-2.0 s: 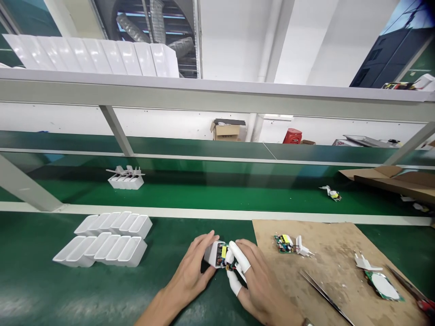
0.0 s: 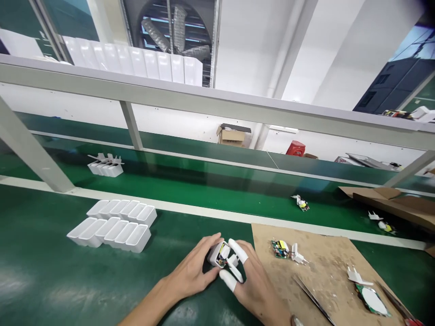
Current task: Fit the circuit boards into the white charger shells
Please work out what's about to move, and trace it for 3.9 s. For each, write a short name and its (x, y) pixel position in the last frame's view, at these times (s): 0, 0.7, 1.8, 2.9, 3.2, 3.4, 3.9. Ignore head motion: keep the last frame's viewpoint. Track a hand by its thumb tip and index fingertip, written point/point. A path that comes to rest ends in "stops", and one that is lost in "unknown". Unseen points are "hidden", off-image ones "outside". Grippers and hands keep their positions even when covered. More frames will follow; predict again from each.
white charger shell: (217, 254) (209, 249) (216, 251) (219, 252) (219, 251) (217, 249) (236, 236)
green circuit board with plug: (224, 254) (211, 246) (213, 245) hidden hidden (226, 229) (234, 227)
left hand: (214, 266)/(220, 235) (211, 254)/(202, 220) (208, 243)/(207, 241) (221, 267)/(210, 228) (221, 267)/(211, 229) (221, 268)/(210, 227) (216, 257)/(205, 223)
right hand: (231, 269)/(229, 242) (223, 257)/(213, 245) (224, 260)/(217, 244) (226, 249)/(218, 249) (225, 250)/(217, 252) (225, 254)/(223, 242) (239, 247)/(232, 241)

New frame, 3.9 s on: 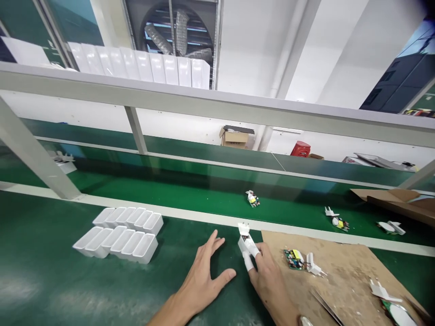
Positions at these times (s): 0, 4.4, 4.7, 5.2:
white charger shell: (247, 246) (255, 239) stops
green circuit board with plug: (245, 235) (257, 235) stops
white charger shell: (145, 248) (211, 236) (213, 239) (213, 248)
green circuit board with plug: hidden (312, 222) (245, 277) (235, 275)
left hand: (227, 270)/(215, 232) (222, 236)/(220, 222) (224, 242)/(221, 226) (220, 257)/(215, 231)
right hand: (252, 259)/(243, 251) (308, 211)/(303, 215) (248, 264)/(247, 263) (244, 290)/(235, 262)

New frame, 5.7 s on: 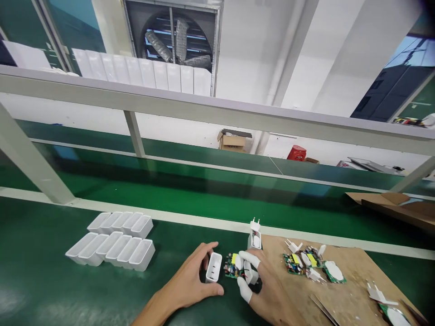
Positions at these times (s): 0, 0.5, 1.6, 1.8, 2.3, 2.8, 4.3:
white charger shell: (214, 268) (219, 267) (222, 272) (223, 273) (228, 275) (226, 277) (220, 272)
green circuit board with plug: (234, 265) (231, 268) (232, 272) (232, 273) (232, 274) (232, 278) (231, 273)
left hand: (218, 291)/(218, 246) (217, 274)/(227, 247) (225, 279)/(231, 253) (226, 281)/(232, 255) (225, 289)/(231, 252) (217, 285)/(232, 251) (223, 279)/(229, 253)
right hand: (247, 278)/(241, 255) (247, 284)/(240, 257) (246, 286)/(238, 259) (242, 289)/(237, 263) (236, 291)/(237, 261) (240, 288)/(233, 266) (245, 288)/(239, 267)

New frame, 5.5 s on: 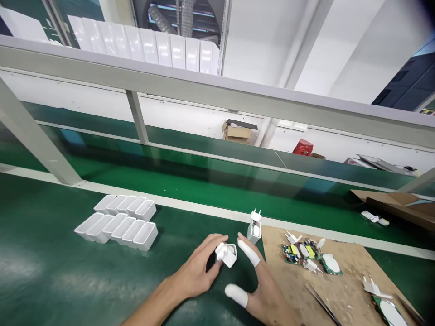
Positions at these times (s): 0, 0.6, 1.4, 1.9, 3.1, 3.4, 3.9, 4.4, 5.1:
white charger shell: (228, 255) (225, 254) (229, 252) (227, 253) (236, 228) (244, 226) (245, 232) stops
green circuit board with plug: (228, 253) (224, 248) (226, 246) (229, 233) (238, 225) (247, 223) (247, 227) stops
white charger shell: (145, 235) (145, 235) (145, 235) (145, 235) (145, 235) (145, 235) (145, 235) (203, 244) (217, 248)
green circuit board with plug: (292, 254) (292, 254) (292, 254) (292, 254) (292, 254) (292, 254) (288, 251) (287, 266) (235, 279)
left hand: (221, 262)/(228, 238) (222, 260)/(210, 221) (218, 250)/(219, 248) (225, 265)/(215, 226) (238, 238)/(234, 207) (249, 235)/(243, 207) (153, 229)/(151, 221) (199, 251)/(195, 258) (217, 264)/(219, 231)
right hand: (234, 279)/(240, 243) (234, 263)/(226, 248) (234, 262)/(225, 249) (236, 257)/(233, 246) (254, 240)/(255, 216) (255, 240)/(257, 216) (300, 265)/(284, 243) (293, 273)/(276, 244) (251, 289)/(233, 262)

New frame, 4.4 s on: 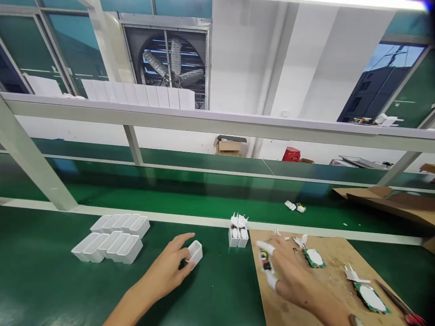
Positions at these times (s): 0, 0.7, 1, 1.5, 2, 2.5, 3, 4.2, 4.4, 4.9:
white charger shell: (194, 254) (208, 255) (206, 252) (206, 255) (210, 258) (210, 258) (210, 259) (215, 262) (217, 261) (217, 259)
green circuit board with plug: (266, 261) (223, 281) (223, 267) (222, 250) (219, 255) (219, 255) (220, 255) (215, 256) (215, 254) (214, 253)
left hand: (189, 259)/(186, 266) (207, 270)/(208, 239) (199, 258)/(207, 243) (205, 263)/(206, 232) (206, 264)/(211, 234) (207, 264)/(211, 234) (209, 264)/(212, 234) (211, 265)/(211, 234) (208, 254)/(210, 233) (208, 259)/(213, 245)
right hand: (274, 267)/(255, 242) (239, 289)/(221, 265) (238, 275)/(225, 251) (235, 263)/(230, 239) (232, 269)/(225, 241) (232, 270)/(225, 241) (233, 270)/(228, 240) (232, 262)/(226, 248) (222, 268)/(213, 253) (225, 269)/(213, 256)

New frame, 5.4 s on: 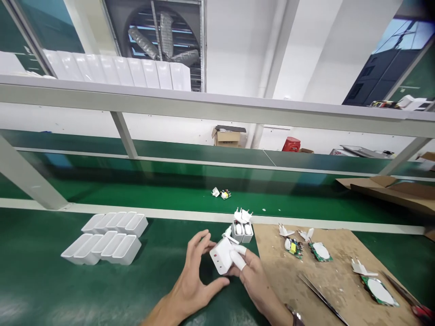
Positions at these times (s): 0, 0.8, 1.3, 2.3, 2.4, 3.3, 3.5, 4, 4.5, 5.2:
white charger shell: (223, 256) (215, 257) (229, 232) stops
green circuit board with plug: (230, 237) (216, 254) (230, 226) stops
white charger shell: (126, 250) (126, 250) (126, 250) (126, 250) (127, 252) (211, 247) (211, 247) (213, 255) stops
green circuit board with plug: (225, 195) (225, 195) (225, 195) (225, 195) (225, 195) (209, 297) (211, 282) (222, 251) (229, 252) (229, 252)
left hand: (223, 271)/(209, 235) (214, 265)/(209, 230) (220, 206)/(220, 199) (177, 262)/(182, 240) (144, 249)/(143, 238) (210, 267)/(206, 230) (213, 261)/(207, 226) (212, 263)/(213, 230) (209, 265)/(216, 231) (212, 264)/(217, 232)
right hand: (230, 253)/(224, 248) (224, 268)/(219, 256) (254, 241)/(257, 224) (243, 274)/(228, 261) (239, 275)/(228, 274) (238, 301)/(216, 275) (240, 293)/(220, 266) (239, 269)/(233, 245) (243, 275)/(235, 244) (242, 274)/(235, 243)

